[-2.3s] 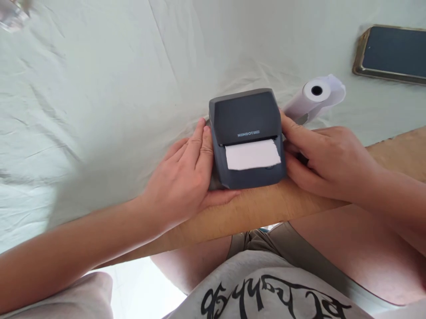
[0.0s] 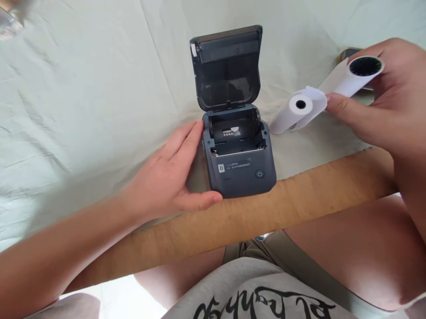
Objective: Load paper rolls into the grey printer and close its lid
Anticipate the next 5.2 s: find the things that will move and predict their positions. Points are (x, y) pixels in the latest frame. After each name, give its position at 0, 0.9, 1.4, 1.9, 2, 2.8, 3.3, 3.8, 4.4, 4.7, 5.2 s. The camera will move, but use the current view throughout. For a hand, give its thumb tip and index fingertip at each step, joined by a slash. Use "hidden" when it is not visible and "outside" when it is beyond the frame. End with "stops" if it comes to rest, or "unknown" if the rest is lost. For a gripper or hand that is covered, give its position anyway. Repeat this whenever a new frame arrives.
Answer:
white paper roll with narrow core: (293, 113) (304, 122) (290, 127) (259, 119) (250, 116) (235, 145) (239, 150) (242, 156) (245, 168) stops
white paper roll with wide black core: (349, 78) (342, 84) (336, 88) stops
left hand: (216, 205)/(209, 120) (224, 203)/(215, 122) (225, 205)/(211, 121) (222, 203)/(210, 121) (219, 202)/(209, 120) (214, 214)/(227, 142) (211, 197)/(230, 177) (214, 205)/(233, 183) (214, 201)/(235, 145) stops
right hand: (310, 96)/(321, 84) (276, 131)/(274, 109) (272, 140)/(263, 119) unknown

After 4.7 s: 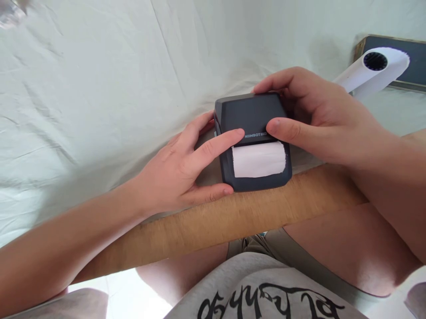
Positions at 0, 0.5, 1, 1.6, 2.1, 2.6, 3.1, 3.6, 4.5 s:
grey label printer with hinged lid: (253, 142) (254, 142) (252, 142) (254, 142) (256, 142) (253, 140) (252, 136) (255, 136) (249, 130)
white paper roll with narrow core: (259, 159) (259, 159) (259, 159) (259, 159) (262, 160) (260, 163) (261, 160) (264, 163) (254, 144)
left hand: (225, 194)/(247, 130) (227, 194)/(248, 134) (229, 189)/(249, 133) (234, 189)/(230, 117) (230, 197)/(223, 115) (225, 194)/(223, 112) (229, 187)/(213, 99) (226, 198)/(220, 101) (232, 187)/(223, 119)
right hand: (255, 126)/(243, 99) (255, 131)/(242, 94) (253, 132)/(241, 94) (275, 140)/(253, 97) (287, 142)/(261, 95) (282, 132)/(256, 84) (280, 146)/(269, 71) (277, 147)/(272, 71) (277, 143)/(246, 104)

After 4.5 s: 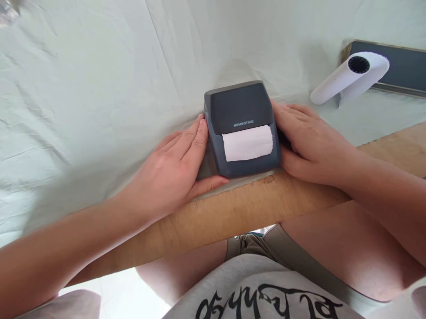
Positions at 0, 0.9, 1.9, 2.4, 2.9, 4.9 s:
white paper roll with narrow core: (248, 144) (247, 142) (247, 142) (242, 122) (393, 26) hidden
white paper roll with wide black core: (342, 78) (342, 78) (342, 78) (342, 78) (342, 78) (321, 120)
left hand: (226, 185)/(217, 119) (225, 171)/(215, 122) (222, 169)/(213, 122) (225, 168)/(215, 123) (225, 169)/(216, 123) (224, 175)/(213, 122)
right hand: (270, 143)/(240, 105) (263, 127)/(250, 114) (264, 49)/(292, 43) (240, 117)/(238, 111) (322, 33)/(331, 31) (306, 142)/(296, 109)

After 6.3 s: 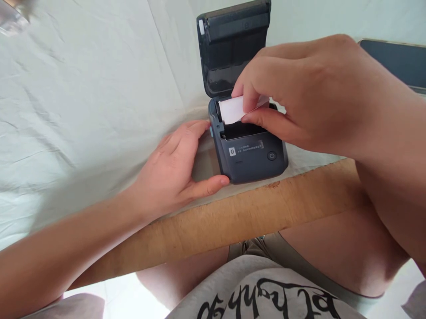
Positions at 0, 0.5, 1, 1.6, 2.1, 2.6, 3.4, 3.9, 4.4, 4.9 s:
grey label printer with hinged lid: (248, 141) (248, 141) (248, 141) (247, 134) (246, 132) (246, 132) (243, 132) (242, 134) (243, 134) (247, 134)
white paper roll with wide black core: (240, 109) (243, 133) (250, 139) (244, 140) (251, 150) stops
left hand: (227, 183)/(223, 125) (228, 189)/(225, 120) (225, 206)/(235, 164) (221, 209)/(230, 168) (226, 205)/(238, 147) (226, 191)/(226, 127) (228, 185)/(214, 121) (226, 186)/(217, 122) (210, 165)/(220, 124) (214, 164)/(220, 126)
right hand: (248, 98)/(239, 108) (255, 132)/(262, 148) (286, 91)/(265, 11) (288, 76)/(246, 27) (289, 150)/(251, 118) (292, 146)/(251, 125) (276, 154)/(256, 109) (273, 153)/(254, 112) (290, 144)/(262, 133) (288, 128)/(267, 119)

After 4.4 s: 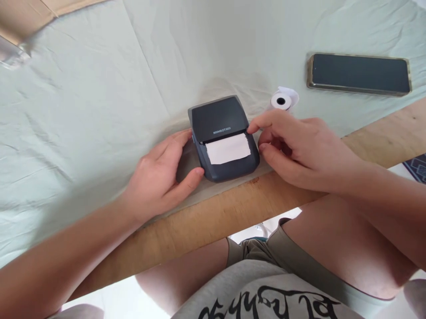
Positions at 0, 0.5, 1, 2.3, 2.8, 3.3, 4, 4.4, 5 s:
white paper roll with narrow core: (280, 105) (280, 105) (280, 105) (280, 105) (280, 105) (279, 111) (277, 127) (253, 120) (218, 110)
white paper roll with wide black core: (228, 149) (228, 149) (228, 149) hidden (309, 82) (307, 83) (304, 83) stops
right hand: (263, 144)/(241, 137) (255, 131)/(239, 125) (231, 130)/(223, 116) unknown

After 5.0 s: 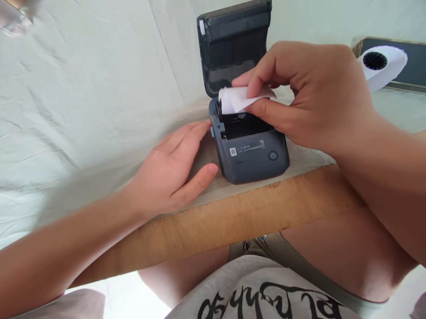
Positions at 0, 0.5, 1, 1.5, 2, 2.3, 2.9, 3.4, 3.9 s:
white paper roll with narrow core: (242, 99) (244, 132) (248, 139) (250, 141) (254, 153) (254, 153) (250, 152) stops
left hand: (211, 170)/(224, 125) (219, 185)/(241, 147) (221, 204)/(239, 163) (221, 197)/(236, 167) (218, 194)/(234, 129) (215, 192)/(232, 129) (221, 186)/(220, 121) (226, 192)/(225, 127) (214, 178)/(233, 125)
right hand: (247, 103)/(242, 99) (256, 158)/(250, 162) (271, 115)/(260, 40) unknown

